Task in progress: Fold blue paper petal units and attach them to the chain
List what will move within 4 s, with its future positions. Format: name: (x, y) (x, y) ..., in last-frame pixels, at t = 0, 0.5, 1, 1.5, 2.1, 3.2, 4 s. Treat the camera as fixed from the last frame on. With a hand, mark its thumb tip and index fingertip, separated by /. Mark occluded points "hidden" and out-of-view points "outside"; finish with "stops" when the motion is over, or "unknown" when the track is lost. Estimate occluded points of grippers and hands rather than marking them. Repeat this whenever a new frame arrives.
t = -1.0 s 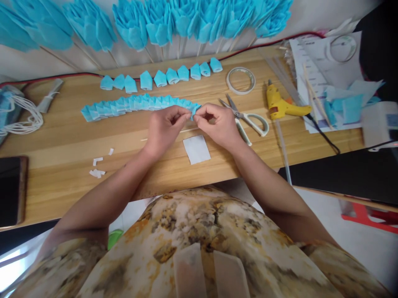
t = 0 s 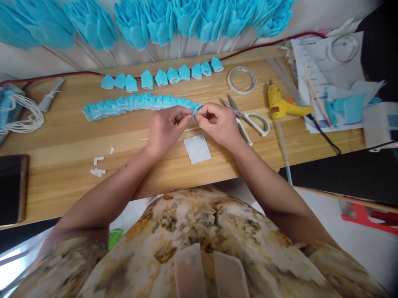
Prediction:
folded blue paper petal: (194, 113) (194, 113) (195, 108) (193, 107) (194, 107) (193, 109) (189, 103)
left hand: (188, 117)/(193, 118) (188, 116)/(191, 119) (190, 113)/(189, 115) (188, 109)/(184, 113) (191, 113)/(186, 116) (192, 114)/(190, 117) (185, 108)/(181, 113)
right hand: (197, 117)/(198, 122) (197, 118)/(198, 123) (198, 113)/(200, 119) (198, 114)/(200, 120) (197, 116)/(208, 121) (196, 116)/(198, 121) (204, 112)/(201, 117)

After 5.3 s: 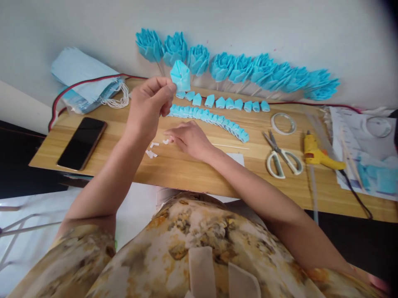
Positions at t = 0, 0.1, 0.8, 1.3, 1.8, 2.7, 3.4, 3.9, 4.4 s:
folded blue paper petal: (180, 76) (185, 83) (233, 123) (273, 130) (261, 141) (248, 140) stops
left hand: (177, 85)/(173, 96) (182, 90)/(177, 100) (224, 126)/(219, 129) (235, 134)/(238, 136) unknown
right hand: (171, 137)/(161, 137) (176, 143)/(164, 140) (237, 117)/(232, 119) (278, 126)/(275, 130) (267, 139)/(263, 142) (255, 138)/(252, 141) (254, 138)/(250, 140) (266, 135)/(254, 134) (259, 136)/(246, 138)

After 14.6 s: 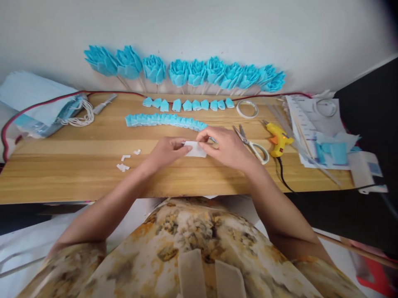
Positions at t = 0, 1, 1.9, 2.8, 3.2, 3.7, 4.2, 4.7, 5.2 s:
white and blue paper square: (195, 149) (196, 134) (197, 133) (200, 137) (201, 131) (195, 133) (195, 135) (196, 135) (199, 133)
left hand: (194, 147)/(194, 147) (196, 133)/(196, 136) (201, 139)/(195, 133) (194, 140)/(192, 132) (200, 139)/(197, 140) (198, 136)/(191, 143) (198, 138)/(190, 147) (197, 141)/(190, 150) (200, 138)/(193, 147)
right hand: (203, 143)/(198, 141) (206, 138)/(204, 139) (208, 138)/(207, 140) (202, 144)/(199, 129) (203, 141)/(201, 127) (211, 141)/(205, 126) (201, 145)/(196, 147) (203, 142)/(202, 138) (204, 140)/(201, 137)

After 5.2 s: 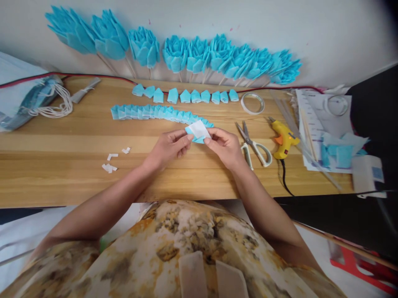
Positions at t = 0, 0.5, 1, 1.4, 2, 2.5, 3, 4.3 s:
white and blue paper square: (198, 131) (195, 133) (200, 133) (199, 137) (201, 150) (200, 151) (199, 147) (200, 141)
left hand: (199, 138)/(190, 147) (196, 142)/(186, 149) (197, 141)/(193, 137) (197, 144)/(189, 151) (199, 148)/(193, 156) (199, 147)/(191, 154) (197, 141)/(188, 151) (196, 140)/(192, 147)
right hand: (203, 140)/(199, 136) (201, 142)/(196, 136) (200, 141)/(206, 145) (202, 140)/(201, 122) (203, 143)/(203, 142) (205, 145)/(203, 147) (205, 142)/(202, 136) (198, 146)/(198, 147)

